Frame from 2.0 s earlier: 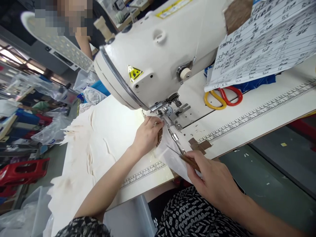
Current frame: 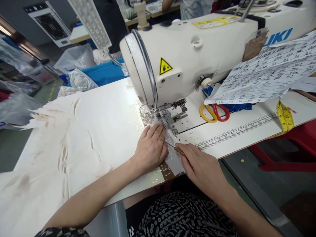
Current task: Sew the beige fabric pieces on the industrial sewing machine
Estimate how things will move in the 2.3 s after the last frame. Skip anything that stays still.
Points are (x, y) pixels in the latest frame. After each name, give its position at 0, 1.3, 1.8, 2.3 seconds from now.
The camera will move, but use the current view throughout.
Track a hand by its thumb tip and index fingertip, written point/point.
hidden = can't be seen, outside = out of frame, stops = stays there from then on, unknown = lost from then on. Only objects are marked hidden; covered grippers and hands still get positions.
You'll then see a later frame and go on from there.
sheer beige fabric piece: (171, 149) (164, 136) (154, 126) (154, 120)
wooden-handled awl: (178, 150) (183, 148) (197, 143) (200, 143)
right hand: (185, 152)/(177, 146) (181, 150)/(175, 147) (193, 145)/(190, 143) (191, 146)/(188, 142)

